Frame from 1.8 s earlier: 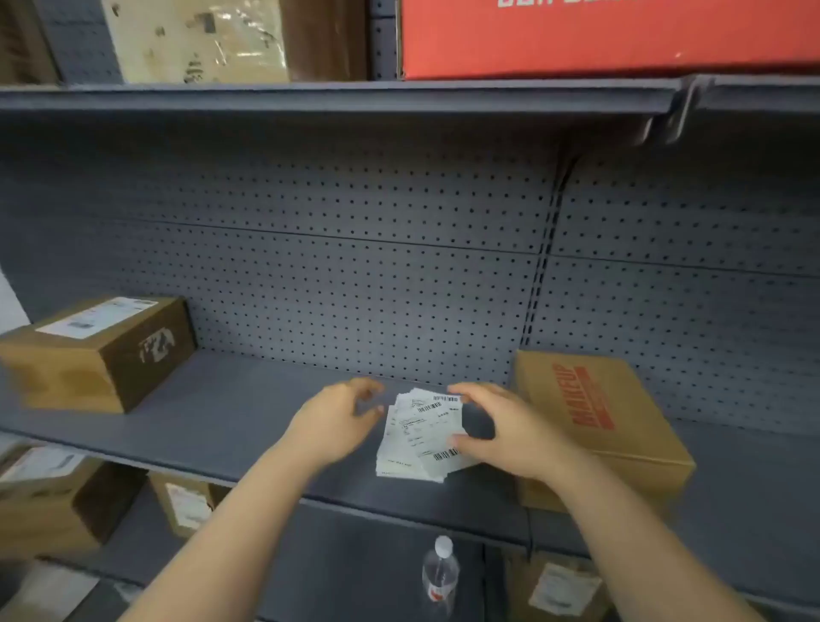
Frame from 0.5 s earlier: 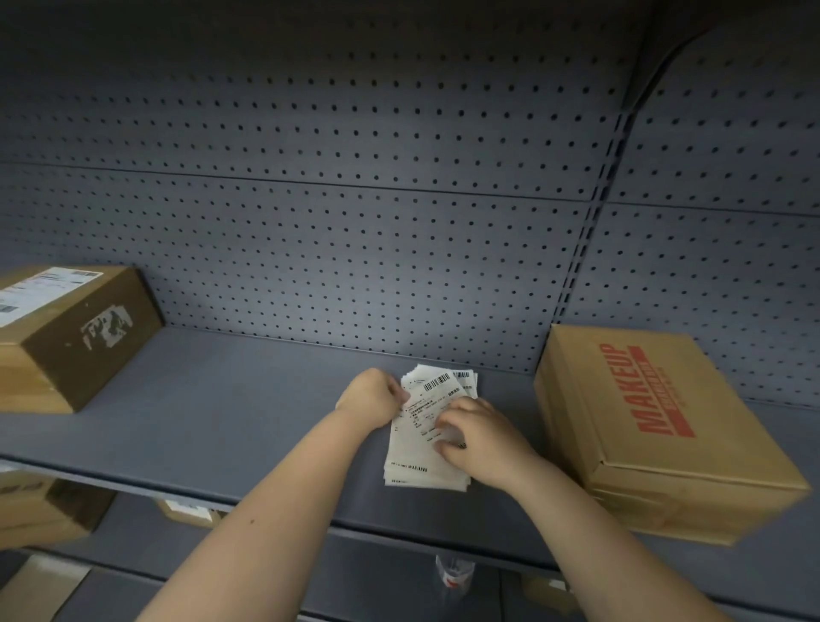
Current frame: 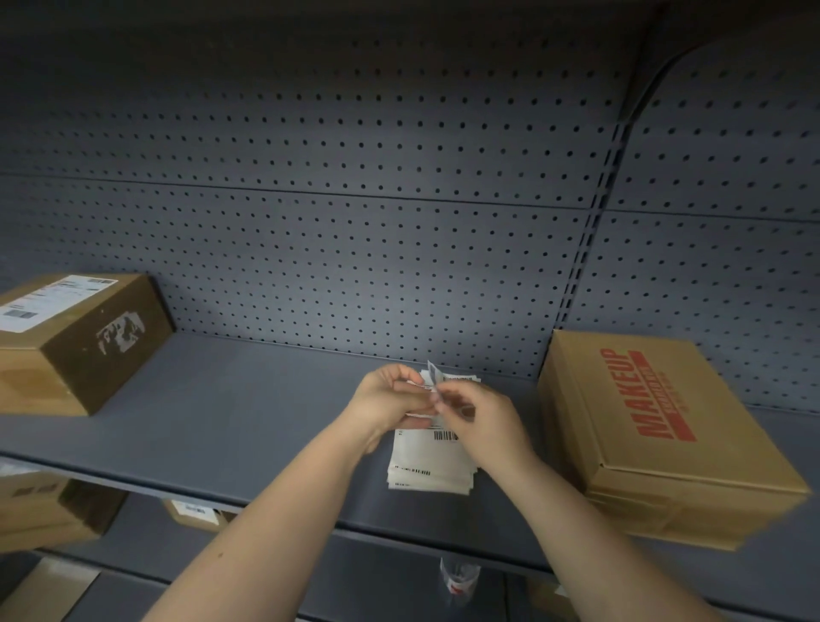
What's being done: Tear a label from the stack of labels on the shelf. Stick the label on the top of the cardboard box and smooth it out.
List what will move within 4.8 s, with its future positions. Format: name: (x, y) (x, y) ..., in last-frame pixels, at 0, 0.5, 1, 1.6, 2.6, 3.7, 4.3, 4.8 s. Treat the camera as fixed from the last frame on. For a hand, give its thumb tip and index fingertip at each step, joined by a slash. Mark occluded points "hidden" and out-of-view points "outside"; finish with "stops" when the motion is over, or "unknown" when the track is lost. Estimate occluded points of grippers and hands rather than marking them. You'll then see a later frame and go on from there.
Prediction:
white printed shipping label: (433, 382) (445, 383) (455, 392) (481, 429) (499, 427) (622, 346) (615, 346) (666, 332)
translucent label backing paper: hidden hidden hidden hidden (456, 372) (434, 410) (482, 455) (482, 455)
left hand: (441, 400)/(425, 385) (449, 392)/(423, 368) (460, 395)/(425, 373) (464, 393)/(424, 363) (458, 387)/(442, 360) (413, 404)/(426, 416) (591, 332)/(607, 303) (645, 337)/(655, 309)
right hand: (437, 406)/(433, 389) (462, 395)/(455, 380) (467, 396)/(459, 380) (462, 393)/(462, 386) (511, 367)/(507, 383) (690, 318)/(672, 322) (661, 263)/(652, 268) (700, 333)/(695, 337)

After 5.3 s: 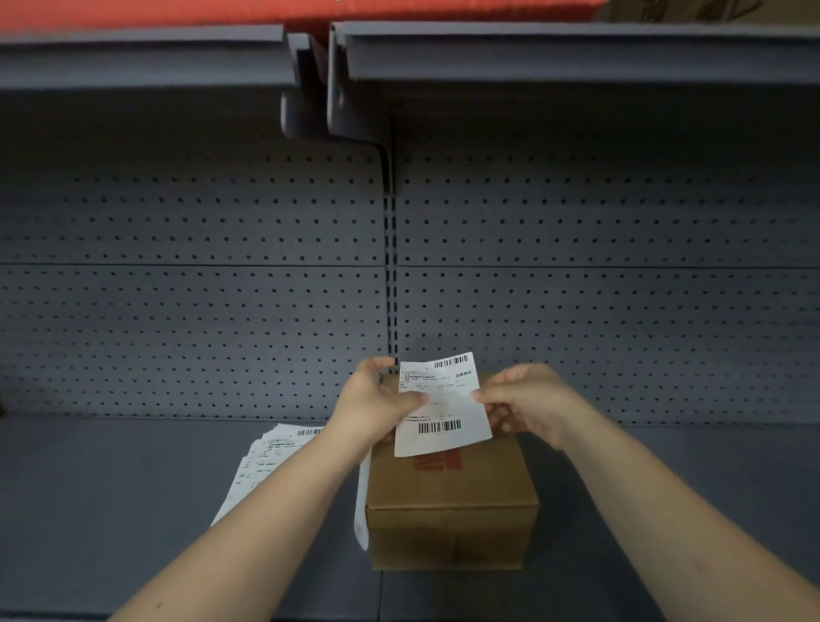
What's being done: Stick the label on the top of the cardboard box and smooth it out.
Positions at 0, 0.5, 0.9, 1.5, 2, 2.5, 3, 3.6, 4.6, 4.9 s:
white printed shipping label: (439, 404) (445, 424) stops
left hand: (428, 392)/(397, 360) (431, 412)/(401, 361) (426, 417)/(403, 365) (420, 410)/(418, 387) (400, 429)/(413, 424) (424, 421)/(439, 408) (399, 413)/(408, 399) (411, 404)/(411, 383) (382, 458)/(399, 447) (387, 460)/(400, 449)
right hand: (473, 400)/(477, 401) (474, 418)/(478, 419) (473, 417)/(477, 418) (475, 406)/(473, 398) (476, 437)/(467, 427) (456, 418)/(436, 412) (481, 419)/(474, 409) (465, 405)/(461, 388) (498, 460)/(477, 452) (499, 459)/(482, 450)

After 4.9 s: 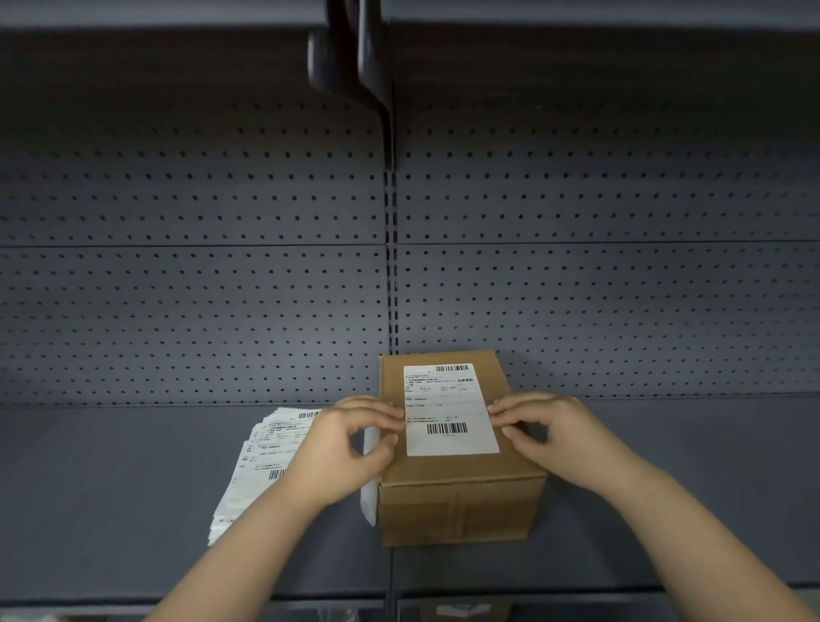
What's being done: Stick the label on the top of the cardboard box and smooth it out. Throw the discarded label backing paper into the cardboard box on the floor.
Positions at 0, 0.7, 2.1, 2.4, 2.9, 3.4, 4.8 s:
translucent label backing paper: (369, 492) (369, 492) (361, 439) (357, 442) (347, 402) outside outside
left hand: (396, 437)/(408, 426) (395, 456)/(403, 453) (295, 464)/(314, 445) (320, 460)/(338, 438) (327, 402)/(343, 388) (792, 551)/outside outside
right hand: (505, 433)/(489, 425) (515, 460)/(502, 451) (353, 504)/(349, 452) (355, 532)/(351, 512) (387, 482)/(369, 442) outside outside

